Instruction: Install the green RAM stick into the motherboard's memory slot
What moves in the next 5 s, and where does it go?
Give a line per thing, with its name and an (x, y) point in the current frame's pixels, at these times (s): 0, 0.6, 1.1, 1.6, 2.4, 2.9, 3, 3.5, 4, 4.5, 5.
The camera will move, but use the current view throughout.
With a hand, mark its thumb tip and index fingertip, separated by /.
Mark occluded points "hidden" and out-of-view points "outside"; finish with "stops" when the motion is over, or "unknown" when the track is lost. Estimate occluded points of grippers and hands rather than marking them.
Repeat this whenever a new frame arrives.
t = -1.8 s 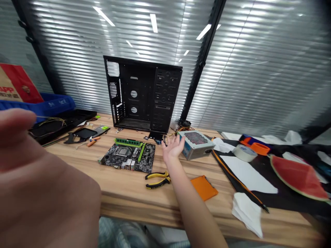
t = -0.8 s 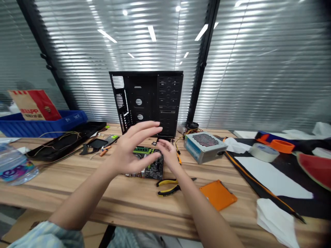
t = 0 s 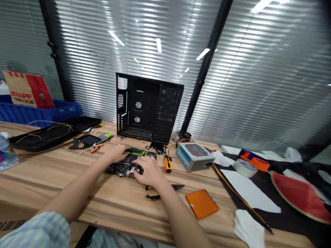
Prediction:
green RAM stick: (136, 150) (136, 150) (133, 152) (132, 144) (139, 149) (140, 150) (139, 150) (139, 151) stops
left hand: (129, 153)/(132, 150) (126, 150)/(131, 148) (125, 149)/(131, 148) (127, 144)/(132, 142) (135, 149)/(144, 148) (137, 149)/(144, 146) (137, 149)/(143, 144) (139, 151)/(143, 145) stops
right hand: (134, 172)/(133, 165) (126, 174)/(131, 168) (131, 167)/(133, 163) (138, 159)/(139, 156) (150, 154)/(146, 147) (150, 154)/(147, 145) (150, 154)/(148, 145) (151, 154)/(148, 143) (149, 155)/(149, 144) (147, 155)/(147, 147) (146, 155)/(147, 147)

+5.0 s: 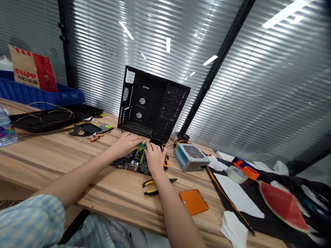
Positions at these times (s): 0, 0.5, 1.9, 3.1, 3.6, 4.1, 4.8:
green RAM stick: (142, 145) (143, 146) (142, 150) stops
left hand: (139, 147)/(143, 142) (139, 147)/(143, 142) (139, 152)/(143, 149) (138, 155)/(140, 152) (139, 154)/(141, 151) (139, 155)/(142, 151) (139, 153)/(143, 149)
right hand: (145, 150)/(146, 142) (145, 150)/(147, 143) (142, 155)/(145, 149) stops

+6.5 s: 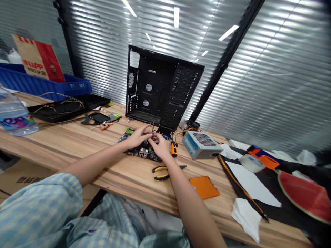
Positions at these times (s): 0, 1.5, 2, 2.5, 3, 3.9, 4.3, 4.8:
green RAM stick: (153, 129) (154, 129) (155, 129) (155, 129) (155, 129) (155, 129) (158, 129) (162, 129)
left hand: (152, 135)/(152, 124) (153, 138)/(154, 134) (153, 138)/(154, 136) (153, 140)/(154, 137) (153, 138)/(156, 135) (153, 140)/(155, 137) (155, 140)/(158, 137) (145, 151)/(149, 135)
right hand: (149, 139)/(150, 133) (149, 141)/(151, 138) (148, 142)/(152, 139) (147, 143)/(151, 140) (148, 141)/(151, 138) (148, 143)/(150, 138) (153, 135)/(158, 127) (158, 132)/(158, 128)

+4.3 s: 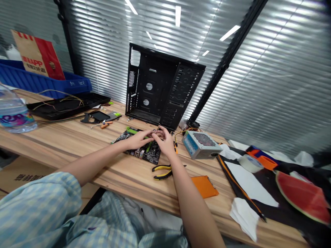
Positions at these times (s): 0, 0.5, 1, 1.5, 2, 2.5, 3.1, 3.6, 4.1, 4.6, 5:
left hand: (155, 140)/(158, 136) (145, 150)/(149, 134) (146, 151)/(147, 135) (146, 154)/(148, 137) stops
right hand: (153, 135)/(158, 127) (158, 131)/(158, 128) (159, 130)/(160, 124) (161, 130)/(162, 126) (157, 132)/(158, 127) (153, 134)/(154, 128) (158, 131)/(158, 128) (158, 132)/(164, 122) stops

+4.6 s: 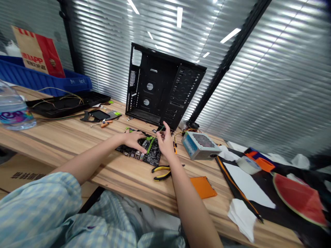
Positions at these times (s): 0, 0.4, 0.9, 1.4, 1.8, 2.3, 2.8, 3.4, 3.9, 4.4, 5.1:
right hand: (158, 133)/(164, 122) (157, 133)/(162, 122) (157, 133)/(163, 122) (154, 134)/(159, 122) (156, 134)/(162, 121) (153, 136)/(157, 122) stops

